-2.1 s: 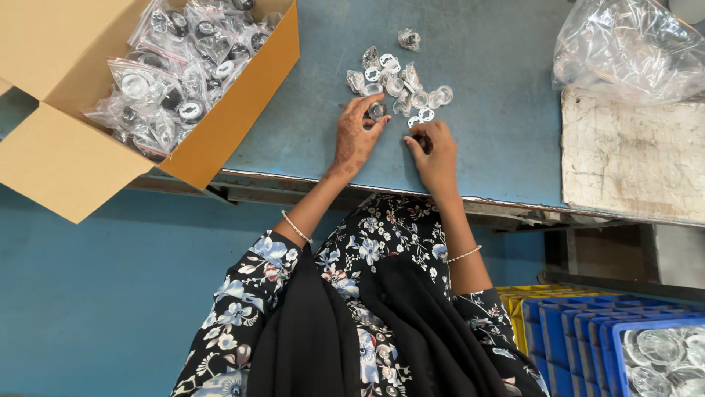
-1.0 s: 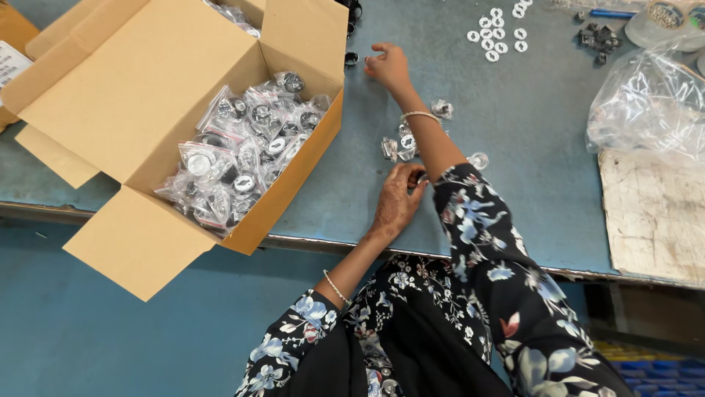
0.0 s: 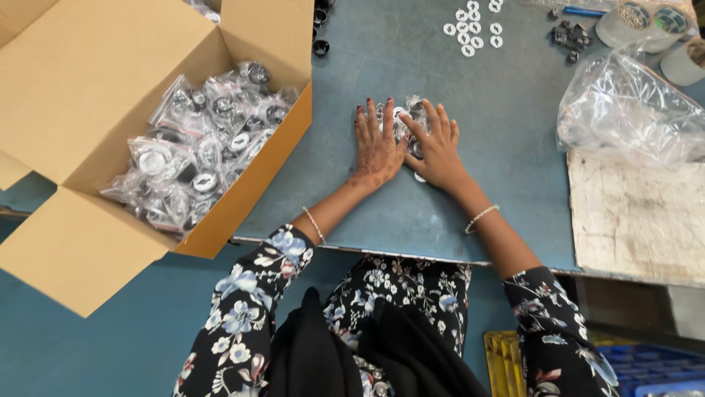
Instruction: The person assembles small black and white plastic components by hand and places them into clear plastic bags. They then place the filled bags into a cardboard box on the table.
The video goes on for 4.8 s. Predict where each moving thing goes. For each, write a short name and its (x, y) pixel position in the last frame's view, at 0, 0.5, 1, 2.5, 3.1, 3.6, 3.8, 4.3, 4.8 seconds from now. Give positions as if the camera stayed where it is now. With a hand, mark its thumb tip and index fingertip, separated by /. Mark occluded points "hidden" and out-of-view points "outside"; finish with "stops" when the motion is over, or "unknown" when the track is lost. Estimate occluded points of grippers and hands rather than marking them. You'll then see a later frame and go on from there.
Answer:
pile of clear lenses and white rings: (403, 121) (409, 48) (421, 36) (398, 40) stops
handful of clear plastic lenses: hidden hidden hidden (457, 43) (441, 30) (427, 18) (420, 40) (410, 18) outside
white plastic ring: (421, 176) (431, 161) stops
left hand: (408, 138)/(388, 99) (405, 50)/(392, 33) (407, 48)/(399, 16) (354, 107)/(356, 104) (358, 110)/(359, 109) stops
right hand: (399, 155)/(402, 117) (406, 67)/(411, 35) (450, 41)/(452, 30) (453, 18)/(452, 26) (385, 53)/(385, 38) outside/(423, 4) (411, 36)/(411, 32) (417, 51)/(420, 40) outside

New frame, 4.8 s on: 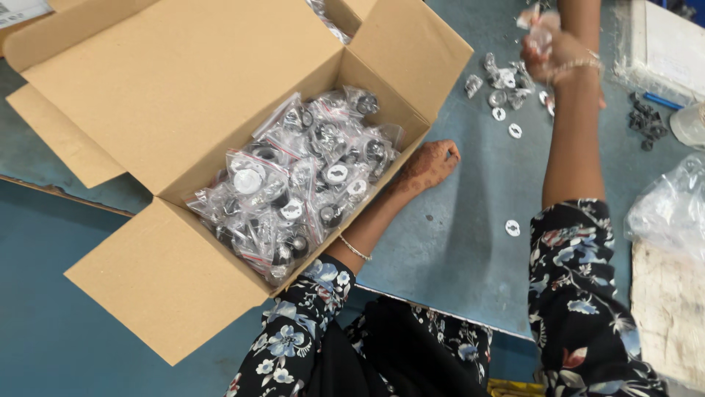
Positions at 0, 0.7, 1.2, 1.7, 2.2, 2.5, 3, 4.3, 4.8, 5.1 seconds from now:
black plastic lens holder: (497, 98) (497, 98) (497, 98) (497, 98) (497, 98) (497, 98) (497, 98) (497, 98) (445, 138) (447, 137)
clear round plastic lens: hidden hidden hidden hidden hidden hidden hidden (518, 115) (458, 142) (462, 142)
left hand: (457, 158)/(455, 157) (443, 164)/(441, 166) (448, 160)/(444, 162) (456, 162)/(455, 163) (457, 163)/(458, 161) (458, 150)/(458, 147) (457, 153)/(455, 152) (456, 158)/(453, 158) (453, 145)/(454, 128) (458, 152)/(461, 135)
right hand: (552, 25)/(546, 11) outside outside outside (479, 52)/(476, 40) (481, 110)/(483, 83) (504, 120)/(501, 107) (558, 134)/(567, 120) (463, 159)/(471, 144) (467, 160)/(476, 154)

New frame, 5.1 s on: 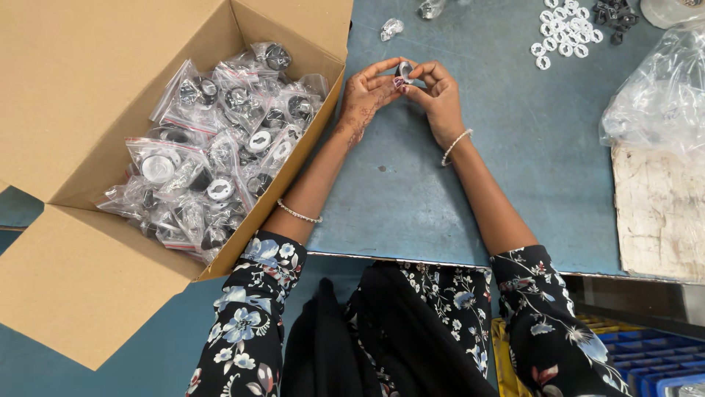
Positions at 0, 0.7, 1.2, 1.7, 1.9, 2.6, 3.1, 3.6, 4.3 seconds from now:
black plastic lens holder: (404, 73) (409, 84) (399, 80) (405, 71) (402, 69) (393, 89) (391, 88) (404, 86) (404, 86)
clear round plastic lens: (405, 71) (410, 85) hidden hidden hidden (393, 86) (398, 85) (403, 84) (404, 85)
left hand: (398, 81)/(399, 63) (410, 95)/(409, 66) (400, 90)/(396, 66) (407, 80)/(402, 56) (406, 80)/(397, 54) (404, 93)/(401, 75) (408, 88)/(402, 78) (412, 99)/(410, 71) (404, 100)/(406, 71)
right hand: (405, 88)/(413, 78) (410, 85)/(399, 73) (398, 87)/(407, 71) (414, 77)/(417, 75) (412, 81)/(404, 69) (407, 86)/(399, 90) (407, 83)/(395, 94) (418, 81)/(408, 84) (410, 85)/(400, 90)

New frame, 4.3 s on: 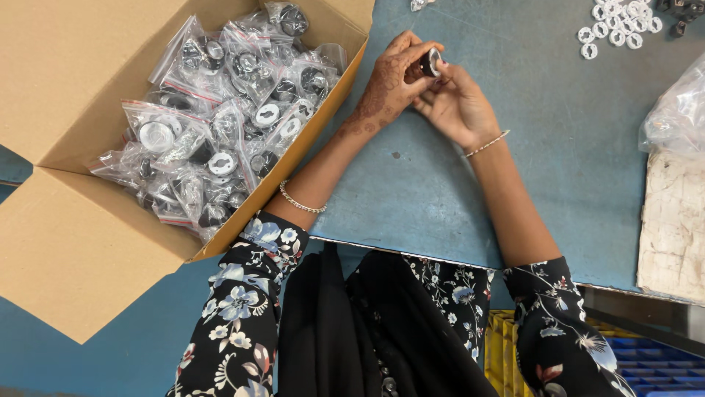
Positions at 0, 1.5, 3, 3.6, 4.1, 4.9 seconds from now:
black plastic lens holder: (431, 63) (428, 85) (423, 83) (423, 86) (425, 85) (428, 78)
left hand: (433, 79)/(442, 47) (424, 101)/(445, 70) (428, 86)/(432, 71) (423, 87)/(427, 77) (424, 84)/(423, 76) (428, 79)/(431, 62)
right hand: (444, 63)/(431, 67) (444, 80)/(426, 76) (433, 87)/(424, 70) (428, 94)/(422, 73) (431, 92)/(421, 71) (437, 89)/(429, 60)

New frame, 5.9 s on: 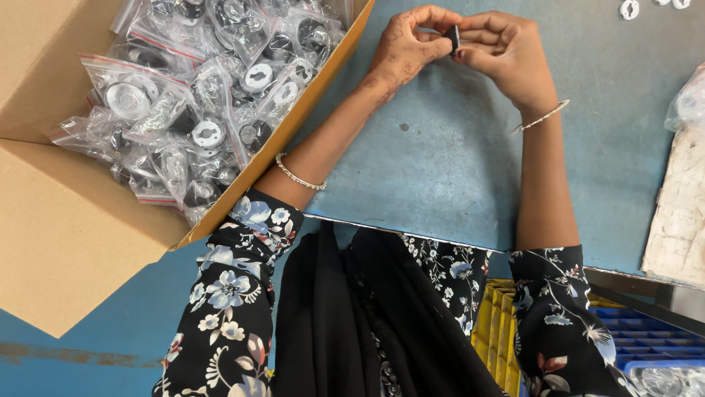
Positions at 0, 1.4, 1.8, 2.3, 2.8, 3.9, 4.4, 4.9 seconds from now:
black plastic lens holder: (452, 39) (463, 28) (476, 133) (531, 333) outside (525, 386) (475, 178) (476, 181)
clear round plastic lens: hidden hidden hidden (540, 334) outside (530, 387) (520, 314) (512, 246)
left hand: (448, 49)/(458, 23) (468, 45)/(473, 10) (476, 124)/(475, 114) (531, 355)/(520, 312) outside/(548, 395) (515, 395)/(526, 359) (470, 189)/(486, 168) (456, 180)/(469, 150)
right hand: (460, 52)/(458, 26) (489, 16)/(467, 37) (472, 151)/(482, 117) (526, 348)/(543, 306) outside/(562, 392) outside/(548, 376) (519, 260)/(543, 238) (465, 193)/(484, 168)

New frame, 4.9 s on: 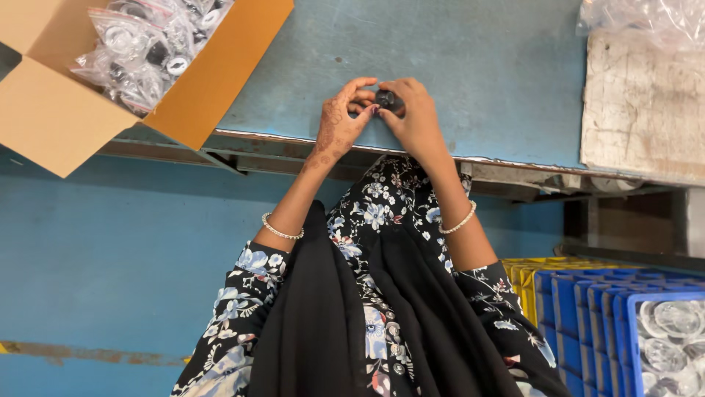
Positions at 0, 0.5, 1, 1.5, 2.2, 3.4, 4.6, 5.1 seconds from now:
black plastic lens holder: (387, 100) (396, 87) (403, 88) (388, 97) (388, 108) (391, 111) (421, 81) (425, 77)
clear round plastic lens: (404, 121) (393, 85) (399, 86) (384, 98) (383, 107) (384, 111) outside hidden
left hand: (375, 107)/(374, 79) (360, 96)/(356, 72) (359, 98)/(357, 74) (385, 109)/(381, 77) (381, 116)/(383, 98) (380, 119)/(383, 106) outside unknown
right hand: (380, 111)/(382, 83) (389, 100)/(397, 77) (391, 104)/(407, 76) (386, 113)/(388, 83) (382, 124)/(381, 91) (385, 129)/(386, 100) (420, 81)/(423, 66) (423, 80)/(426, 67)

